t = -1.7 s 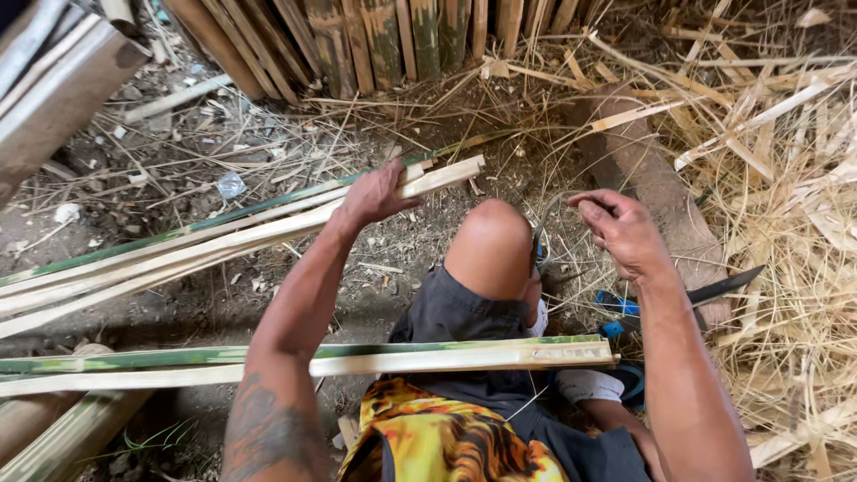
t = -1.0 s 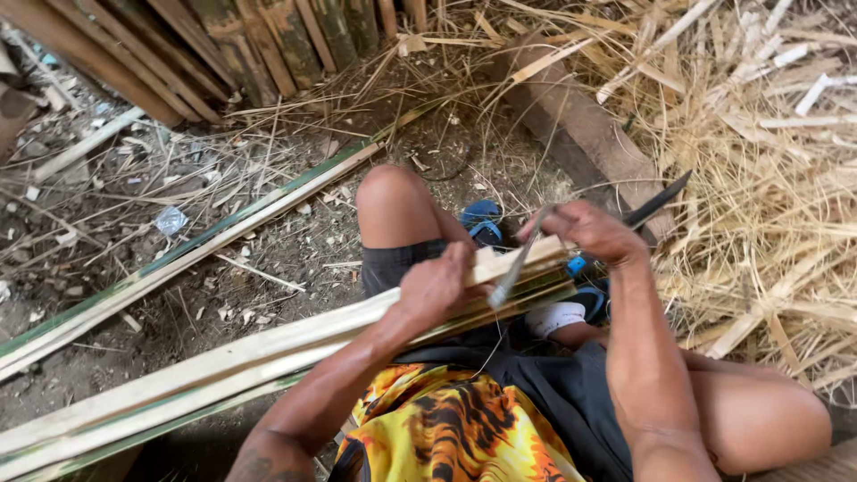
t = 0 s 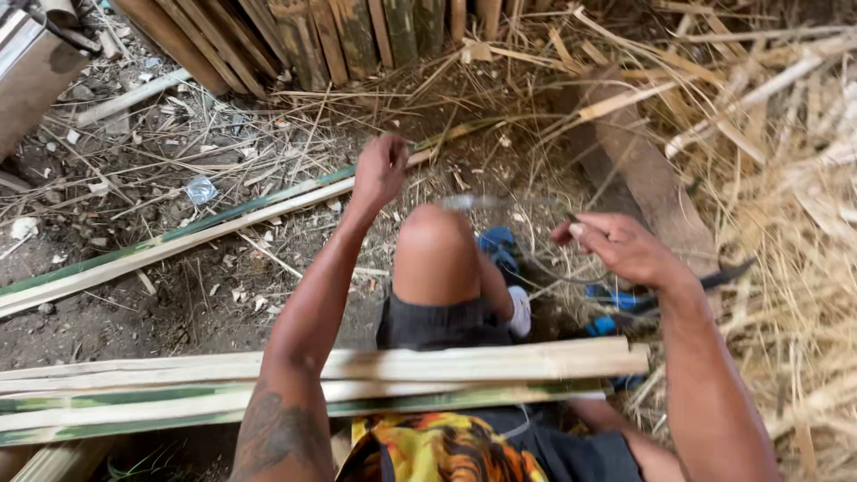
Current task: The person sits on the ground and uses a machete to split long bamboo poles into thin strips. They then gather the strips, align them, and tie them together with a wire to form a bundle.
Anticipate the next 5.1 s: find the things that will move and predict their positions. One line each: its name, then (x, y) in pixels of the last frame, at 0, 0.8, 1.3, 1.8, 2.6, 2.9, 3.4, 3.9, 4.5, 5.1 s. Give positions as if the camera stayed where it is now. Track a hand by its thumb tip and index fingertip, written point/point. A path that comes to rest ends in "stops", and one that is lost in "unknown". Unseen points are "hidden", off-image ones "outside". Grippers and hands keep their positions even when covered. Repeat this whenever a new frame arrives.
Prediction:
bundle of split bamboo strips: (328, 384) (328, 384) (328, 384) (328, 384) (328, 384) (328, 384) (328, 384) (328, 384) (387, 370) (407, 369)
long green and pale bamboo strips: (221, 224) (274, 212) (276, 230) (292, 215) (337, 198) (352, 226) (338, 244) (348, 267) (383, 354) (424, 397)
gray tie strap: (522, 205) (491, 201) (533, 220) (494, 177) (620, 224) (633, 181) hidden hidden (829, 204) (629, 288)
left hand: (402, 152)/(401, 143) (403, 193)/(408, 166) (412, 218)/(415, 196) (434, 198)/(424, 167) (484, 158)/(464, 126) (484, 177)/(486, 137) (497, 185)/(491, 127) (501, 220)/(503, 163) (524, 339)/(527, 299) (543, 368)/(580, 308)
right hand: (576, 230)/(559, 235) (536, 201)/(526, 205) (545, 207)/(534, 212) (477, 190)/(485, 196) (626, 212)/(621, 210) (618, 199)/(611, 199) (420, 229)/(426, 211) (412, 252)/(418, 232) (810, 215)/(807, 200) (660, 290)/(629, 279)

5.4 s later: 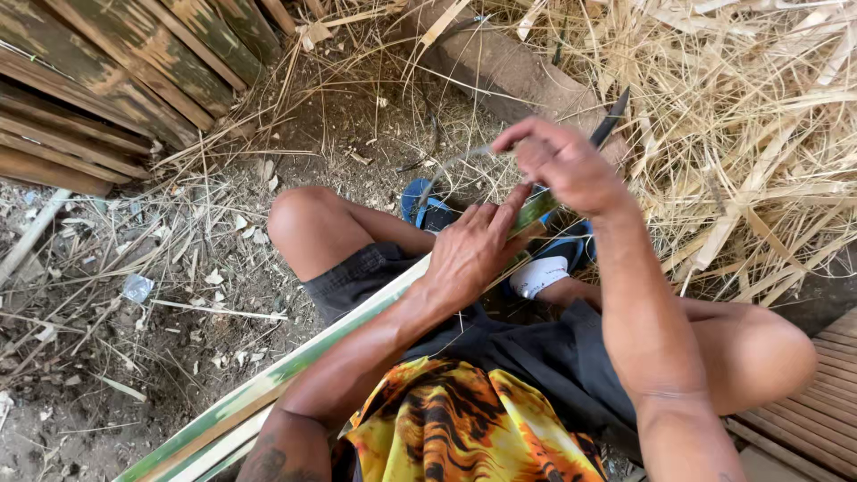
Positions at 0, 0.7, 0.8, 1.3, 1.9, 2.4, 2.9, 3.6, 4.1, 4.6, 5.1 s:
bundle of split bamboo strips: (355, 328) (384, 329) (399, 316) (390, 310) (521, 258) (529, 243) (608, 223) (613, 216) (631, 219) (628, 227) (595, 227)
gray tie strap: (466, 155) hidden hidden hidden hidden hidden hidden hidden (653, 147) (673, 210) (638, 200)
left hand: (527, 242)/(521, 184) (490, 243)/(484, 220) (468, 257)/(461, 201) (439, 284)/(420, 269) (600, 192)/(553, 111) (491, 257)/(506, 236) (613, 234)/(601, 223) (607, 189)/(618, 220) (643, 168)/(648, 159) (665, 171)/(657, 171) (640, 153)/(643, 171)
right hand: (517, 149)/(496, 155) (520, 158)/(504, 162) (538, 156)/(521, 158) (477, 318)/(468, 272) (639, 204)/(608, 174) (689, 216)/(654, 186) (783, 166)/(730, 154) (700, 216)/(695, 198) (729, 275)/(723, 276) (728, 87)/(719, 91) (630, 256)/(629, 231)

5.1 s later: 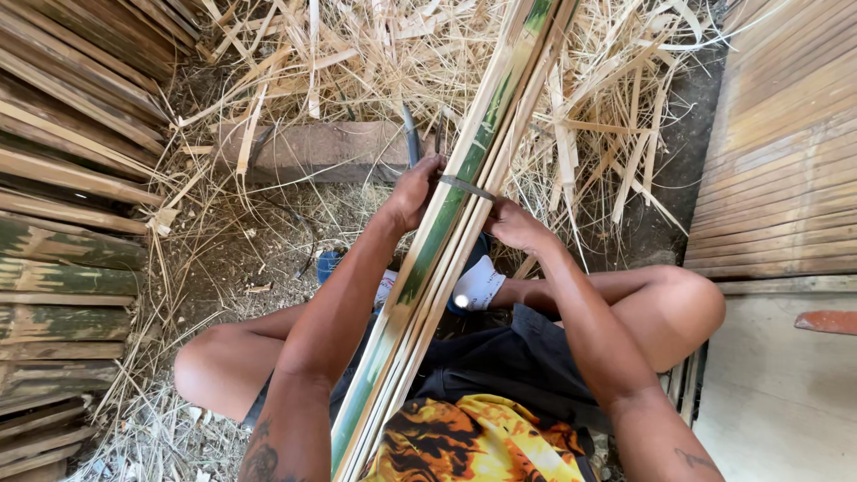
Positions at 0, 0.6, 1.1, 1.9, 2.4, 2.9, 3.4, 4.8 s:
bundle of split bamboo strips: (449, 228) (460, 230) (422, 252) (436, 242) (438, 252) (445, 245) (439, 250) (453, 246)
gray tie strap: (465, 186) (477, 198) (461, 204) (439, 212) (448, 225) (461, 220) (458, 217) (472, 230)
left hand: (434, 155)/(446, 166) (414, 165)/(420, 179) (422, 203)/(428, 203) (406, 210)/(417, 211) (427, 233)/(431, 238) (434, 221)/(439, 217) (437, 220)/(442, 204) (455, 212)/(455, 234)
right hand: (495, 229)/(483, 210) (547, 203)/(536, 230) (396, 190)/(411, 204) (462, 226)/(469, 246) (459, 209)/(459, 224) (436, 194)/(434, 187) (456, 192)/(454, 182) (497, 238)/(510, 249)

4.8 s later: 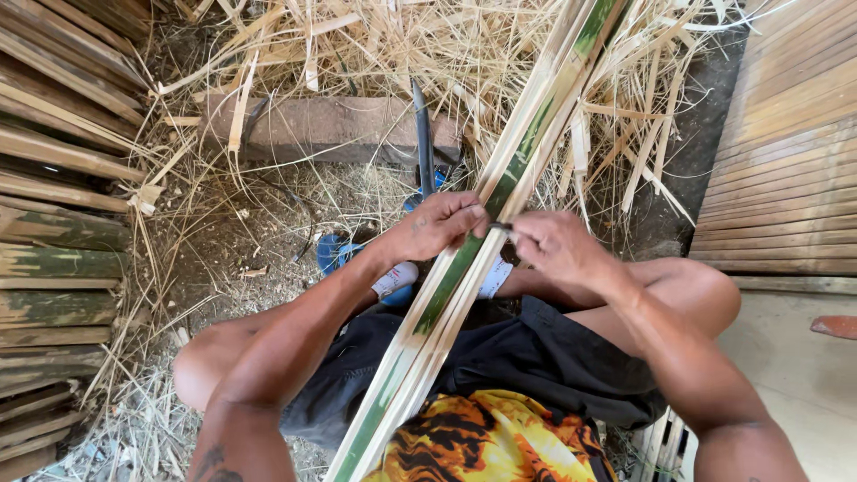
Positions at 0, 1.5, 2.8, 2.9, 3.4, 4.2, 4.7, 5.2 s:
bundle of split bamboo strips: (475, 241) (466, 246) (471, 241) (469, 241) (481, 228) (488, 195) (488, 195) (451, 258)
gray tie strap: (497, 225) (474, 212) (479, 223) (482, 217) (468, 207) (470, 193) stops
gray tie strap: (256, 115) (256, 115) (256, 115) (256, 115) (256, 115) (261, 105) (249, 120) (292, 147)
left hand: (483, 207)/(480, 230) (466, 218)/(465, 208) (472, 222)/(480, 216) (466, 215)/(470, 210) (397, 179)/(394, 175) (285, 141)/(271, 129) (289, 153)/(279, 134) (451, 321)/(436, 266)
right hand: (520, 233)/(533, 244) (485, 218)/(481, 205) (484, 225)/(496, 230) (491, 224)/(504, 234) (470, 218)/(478, 220) (327, 182)/(320, 167) (269, 129)/(278, 126) (335, 157)/(337, 155)

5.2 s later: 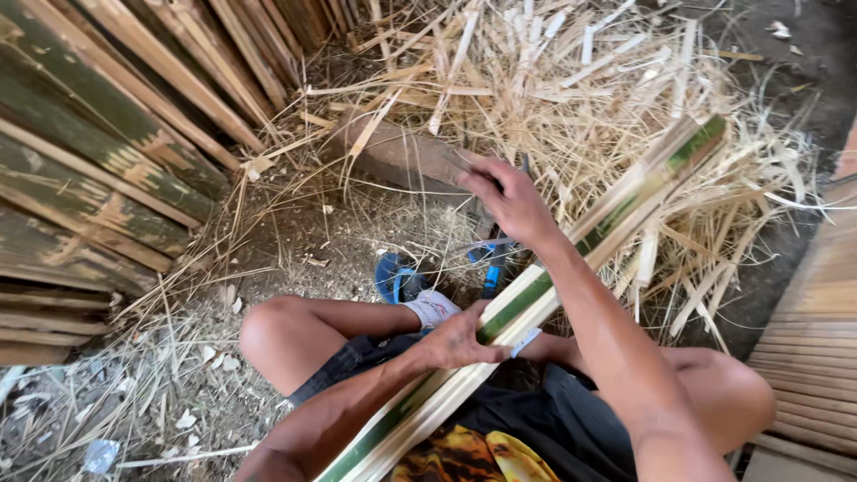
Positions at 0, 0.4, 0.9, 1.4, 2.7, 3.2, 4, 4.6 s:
bundle of split bamboo strips: (516, 305) (515, 232) (486, 252) (454, 232) (446, 220) (448, 247) (474, 230) (447, 255)
gray tie strap: (583, 248) (632, 114) hidden hidden hidden hidden hidden hidden
left hand: (507, 358)/(501, 307) (569, 220)/(544, 174) (408, 300)/(416, 268) (426, 272)/(424, 260) (425, 208)/(418, 199) (424, 258)/(422, 250) (446, 287)/(430, 255) (427, 244)/(442, 260)
right hand: (469, 182)/(468, 182) (532, 343)/(522, 293) (516, 233)/(487, 221) (528, 175)/(503, 168) (558, 94)/(516, 109) (501, 227)/(470, 225) (490, 236)/(474, 232) (471, 199)/(496, 201)

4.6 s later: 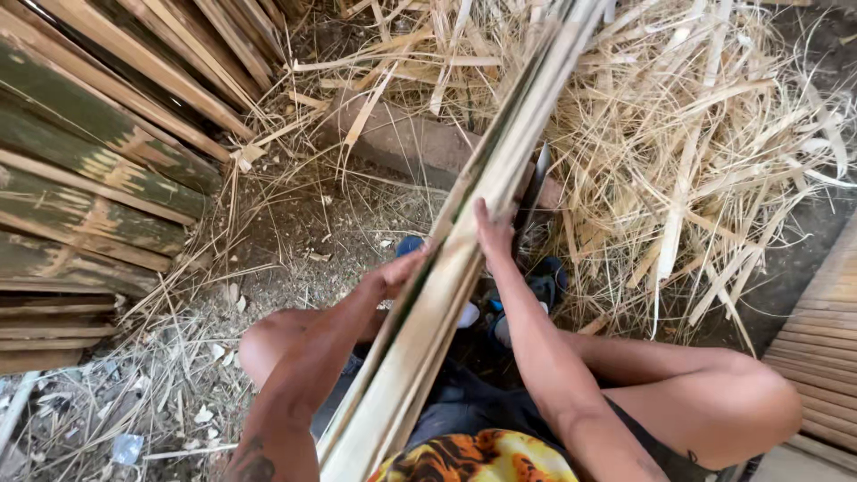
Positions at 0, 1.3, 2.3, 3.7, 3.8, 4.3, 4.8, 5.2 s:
bundle of split bamboo strips: (455, 248) (453, 265) (473, 278) (471, 272) (473, 273) (467, 273) (465, 266) (467, 256)
left hand: (434, 242)/(450, 254) (429, 268)/(418, 269) (450, 299)/(444, 274) (451, 292)/(430, 263) (450, 290)/(430, 261) (433, 280)/(416, 260) (442, 287)/(421, 255) (436, 285)/(419, 248)
right hand: (481, 190)/(508, 188) (500, 228)/(456, 224) (495, 256)/(492, 250) (495, 245)/(481, 242) (495, 247)/(479, 242) (501, 253)/(481, 244) (496, 255)/(476, 247) (496, 254)/(468, 246)

